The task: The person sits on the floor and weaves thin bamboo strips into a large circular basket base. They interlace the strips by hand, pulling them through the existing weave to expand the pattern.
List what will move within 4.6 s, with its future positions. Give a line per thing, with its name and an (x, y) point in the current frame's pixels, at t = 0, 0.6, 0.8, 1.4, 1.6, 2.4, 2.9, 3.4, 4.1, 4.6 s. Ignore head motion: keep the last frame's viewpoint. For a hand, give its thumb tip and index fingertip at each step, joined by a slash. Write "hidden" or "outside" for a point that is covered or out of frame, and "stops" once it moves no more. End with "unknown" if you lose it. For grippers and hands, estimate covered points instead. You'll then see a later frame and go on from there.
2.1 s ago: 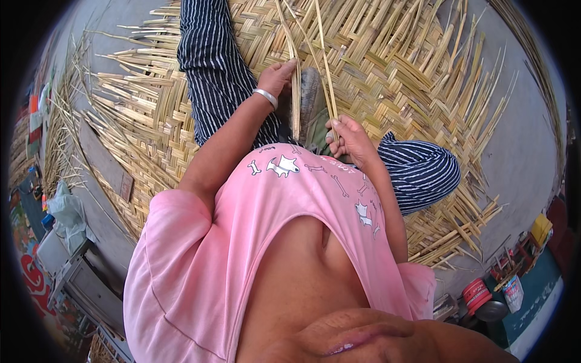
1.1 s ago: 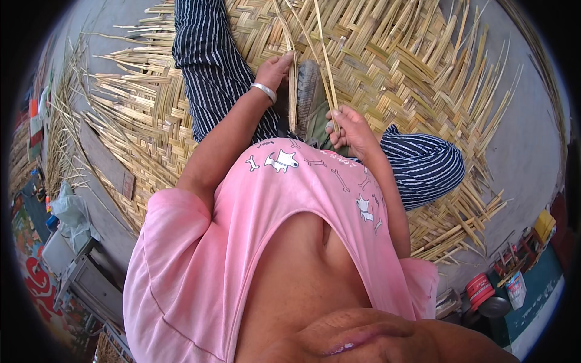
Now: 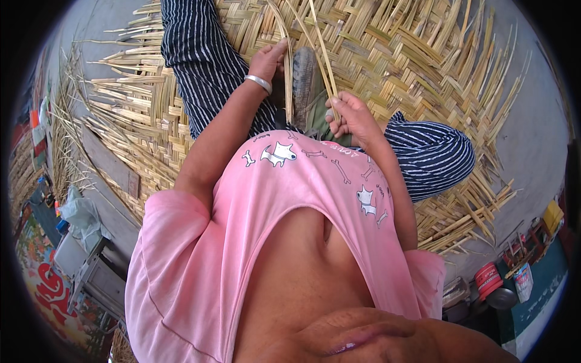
thin bamboo strip: (311, 45) (313, 46) (313, 47) (313, 49) (312, 48) (312, 50) (314, 52) (313, 52) (315, 56) (315, 57)
thin bamboo strip: (323, 45) (323, 47) (324, 48) (322, 49) (322, 49) (323, 51) (324, 54) stops

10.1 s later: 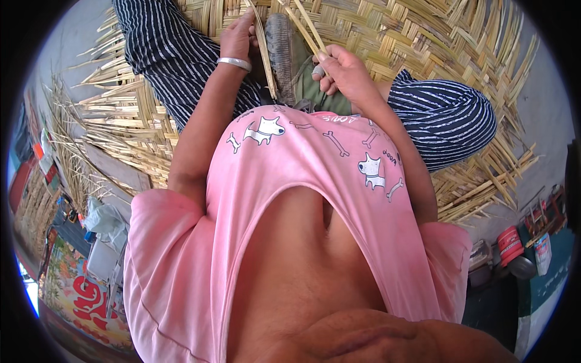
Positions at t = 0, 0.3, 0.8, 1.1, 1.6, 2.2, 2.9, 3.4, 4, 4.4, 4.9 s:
wide bamboo strip: (260, 29) (257, 26) (250, 33) (222, 10) stops
thin bamboo strip: (300, 27) (296, 17) (296, 15) (299, 20) (301, 33) (294, 28) (287, 12) (287, 10) (289, 9) stops
thin bamboo strip: (311, 27) (309, 16) (312, 12) (313, 19) (308, 30) (301, 25) (296, 10) stops
left hand: (250, 10)/(255, 22) (250, 11)/(259, 17) (253, 21)/(250, 17) (248, 19)/(232, 8) (280, 14)/(285, 13) (305, 26)/(303, 24) (308, 29)/(302, 26) (307, 26)/(305, 23) (307, 22)/(304, 19) (307, 22)/(303, 18) (306, 15)/(299, 19)
right hand: (319, 55)/(312, 61) (321, 54)/(314, 60) (325, 52)/(317, 57) (325, 54)/(316, 56) (320, 65)/(307, 68) (315, 78)/(307, 80) (311, 73)/(308, 76) (311, 72)/(306, 74) (312, 67)/(308, 73) stops

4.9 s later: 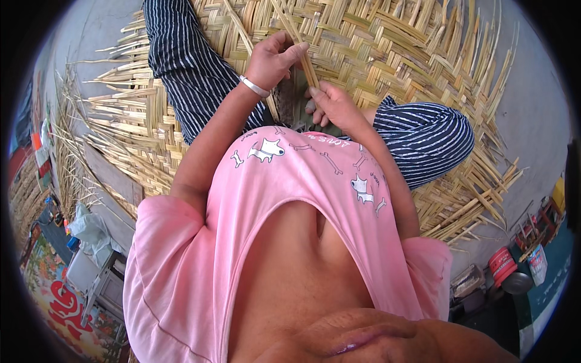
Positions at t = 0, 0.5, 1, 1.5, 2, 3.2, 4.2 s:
thin bamboo strip: (297, 43) (297, 41) (292, 43) (293, 45) (291, 46) (290, 47) (234, 62)
left hand: (308, 45)/(302, 49) (304, 39)/(298, 45) (292, 33)/(293, 40) (288, 34)/(291, 36) (283, 30)/(290, 35) (277, 28)/(287, 34) (270, 29)/(283, 32)

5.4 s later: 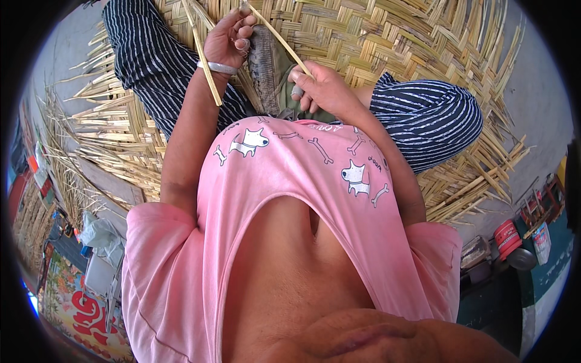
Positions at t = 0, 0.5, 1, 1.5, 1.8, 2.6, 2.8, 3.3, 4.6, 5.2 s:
thin bamboo strip: (272, 30) (274, 30) (274, 32) (273, 37) (273, 38) (272, 37) (273, 38) (273, 40) stops

